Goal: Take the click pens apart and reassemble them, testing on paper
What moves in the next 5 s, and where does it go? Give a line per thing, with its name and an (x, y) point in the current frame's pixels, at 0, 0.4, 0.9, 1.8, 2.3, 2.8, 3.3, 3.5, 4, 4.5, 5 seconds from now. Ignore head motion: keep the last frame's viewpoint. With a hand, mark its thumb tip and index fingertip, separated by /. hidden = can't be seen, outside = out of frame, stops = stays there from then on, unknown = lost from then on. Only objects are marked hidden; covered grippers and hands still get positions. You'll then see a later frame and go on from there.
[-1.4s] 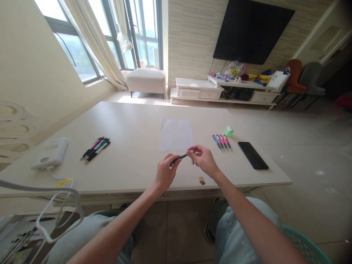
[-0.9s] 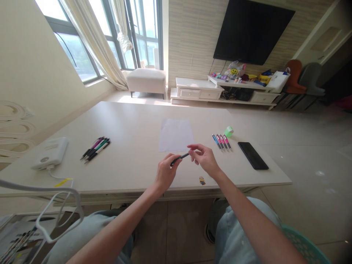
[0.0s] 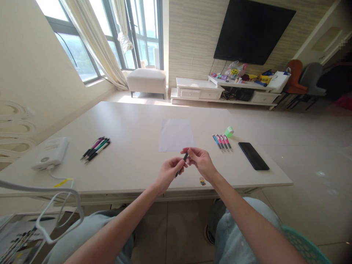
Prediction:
green click pen: (183, 162) (184, 161) (185, 163) (205, 147) (212, 151) (203, 155) (202, 155) (204, 154) (202, 143) (201, 142) (199, 144)
left hand: (186, 161)/(189, 164) (187, 159)/(188, 165) (188, 161)/(190, 167) (197, 176)/(197, 176) (197, 181)/(196, 182) (191, 168)/(197, 175) (186, 162)/(196, 173) (180, 159)/(192, 167) (187, 167)/(189, 162) (189, 165)/(188, 154) (190, 164)/(188, 154)
right hand: (189, 150)/(185, 151) (187, 149)/(185, 152) (190, 147)/(186, 150) (214, 134)/(210, 140) (222, 135)/(223, 145) (208, 139)/(209, 147) (208, 140)/(207, 147) (211, 138)/(210, 146) (207, 135)/(202, 140) (193, 142)/(191, 145) (192, 144)/(190, 148)

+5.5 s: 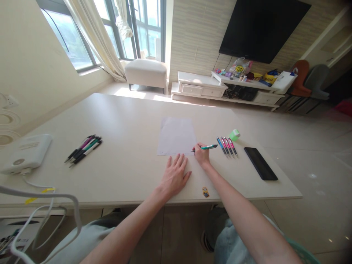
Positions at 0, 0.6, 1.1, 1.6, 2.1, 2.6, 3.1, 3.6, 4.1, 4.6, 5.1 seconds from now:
green click pen: (205, 148) (218, 145) (195, 155) (196, 145) (220, 144) (221, 145) (220, 146) (215, 147) stops
white click pen barrel: (90, 149) (90, 149) (90, 149) (90, 149) (90, 149) (90, 149) (90, 149) (91, 150) (91, 150) (158, 148) (173, 163)
black pen grip with tip: (78, 159) (78, 159) (78, 159) (78, 159) (78, 159) (78, 159) (78, 159) (113, 160) (145, 160) (175, 160) (181, 161)
left hand: (191, 172)/(190, 159) (182, 168)/(185, 166) (199, 177)/(198, 181) (193, 172)/(192, 172) (193, 175)/(190, 173) (189, 177)/(187, 175) (178, 176)/(178, 174) (96, 153)/(94, 152) (93, 154)/(90, 159) (173, 160)/(173, 161) (177, 167)/(178, 165)
right hand: (196, 147)/(193, 150) (209, 143)/(216, 128) (188, 155)/(193, 140) (198, 154)/(198, 156) (220, 150)/(221, 151) (220, 150)/(221, 151) (224, 150)/(222, 147) (224, 147)/(223, 147) (219, 144)/(218, 144) (179, 159)/(176, 173) (185, 156)/(188, 170)

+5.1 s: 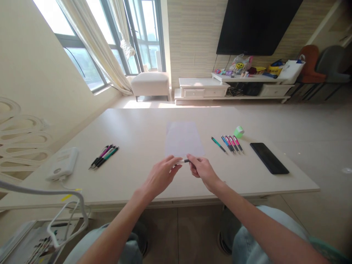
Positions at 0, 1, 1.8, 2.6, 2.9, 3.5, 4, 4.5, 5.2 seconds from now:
white click pen barrel: (178, 162) (169, 164) (172, 163) (173, 163) stops
black pen grip with tip: (188, 161) (182, 159) (182, 160) (183, 160) (184, 157) (186, 160) (187, 158) (193, 151) (206, 161)
right hand: (188, 154)/(193, 167) (186, 156)/(187, 166) (185, 159)/(186, 160) (187, 156)/(188, 158) (187, 157)/(189, 150) (188, 157)/(189, 157) (189, 155)/(191, 154) (197, 149)/(198, 143) (209, 163)/(210, 161)

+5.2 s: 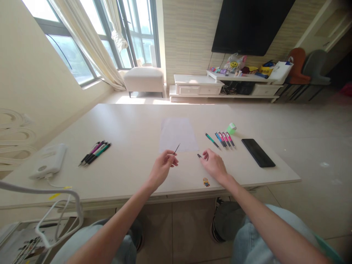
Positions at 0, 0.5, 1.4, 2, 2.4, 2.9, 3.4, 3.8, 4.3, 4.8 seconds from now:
white click pen barrel: (169, 158) (171, 158) (172, 158) (173, 159) (173, 159) (174, 160) (180, 169) (184, 173) (177, 168) (174, 170)
thin ink refill: (177, 149) (178, 149) (179, 149) (180, 149) (181, 149) (181, 150) (184, 153) (189, 159) (181, 153) (178, 152)
right hand: (203, 158)/(203, 156) (201, 161)/(200, 156) (200, 161)/(200, 156) (200, 160)/(200, 156) (200, 160)/(199, 156) (199, 160)/(199, 156) (199, 158)/(199, 155) (190, 155)/(190, 158) (198, 152)/(200, 154) (195, 159)/(197, 161)

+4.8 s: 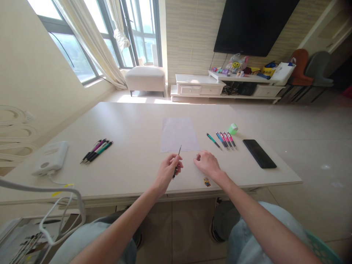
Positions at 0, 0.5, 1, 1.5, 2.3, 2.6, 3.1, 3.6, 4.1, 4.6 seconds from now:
white click pen barrel: (175, 169) (177, 173) (183, 182) (174, 175) (174, 172) (178, 170) (183, 163) (183, 163) (183, 163) (181, 159)
thin ink refill: (179, 151) (178, 152) (190, 162) (192, 157) (193, 162) stops
left hand: (180, 157)/(182, 161) (180, 159)/(182, 163) (191, 167)/(191, 176) (179, 160)/(181, 164) (176, 159)/(176, 158) (179, 159)/(178, 158) (173, 159)/(173, 161) (193, 203)/(185, 211) (190, 174)/(186, 184) (184, 162)/(181, 166)
right hand: (196, 159)/(197, 161) (182, 178)/(181, 184) (190, 166)/(187, 167) (192, 160)/(191, 158) (180, 174)/(181, 182) (179, 177)/(180, 182) (184, 176)/(187, 179) (181, 237)/(184, 234) (180, 227)/(185, 226) (195, 175)/(198, 176)

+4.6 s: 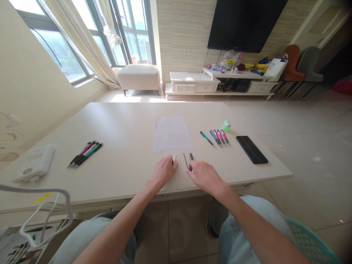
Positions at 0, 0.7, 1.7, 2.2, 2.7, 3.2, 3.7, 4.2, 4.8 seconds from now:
white click pen barrel: (174, 159) (165, 160) (171, 164) (172, 161) (172, 163) (172, 162) (172, 163) (176, 166) (174, 165)
thin ink refill: (186, 161) (179, 163) (177, 152) (171, 151) (172, 153) (172, 152) (175, 153) (182, 157) (182, 158)
small pen spring: hidden hidden hidden hidden hidden (187, 156) (188, 145) (187, 150) (186, 152)
left hand: (176, 161)/(174, 166) (169, 161)/(168, 161) (174, 163)/(174, 163) (173, 164)/(173, 162) (174, 163)/(175, 163) (174, 163)/(174, 163) (174, 164)/(175, 164) (178, 166)/(178, 165) (176, 166)/(178, 165)
right hand: (187, 174)/(191, 175) (185, 169)/(186, 171) (176, 159)/(175, 155) (189, 162)/(189, 159) (190, 158)/(189, 159) (189, 157)/(187, 157) (190, 146)/(188, 146) (193, 149)/(187, 149) (190, 153)/(184, 154)

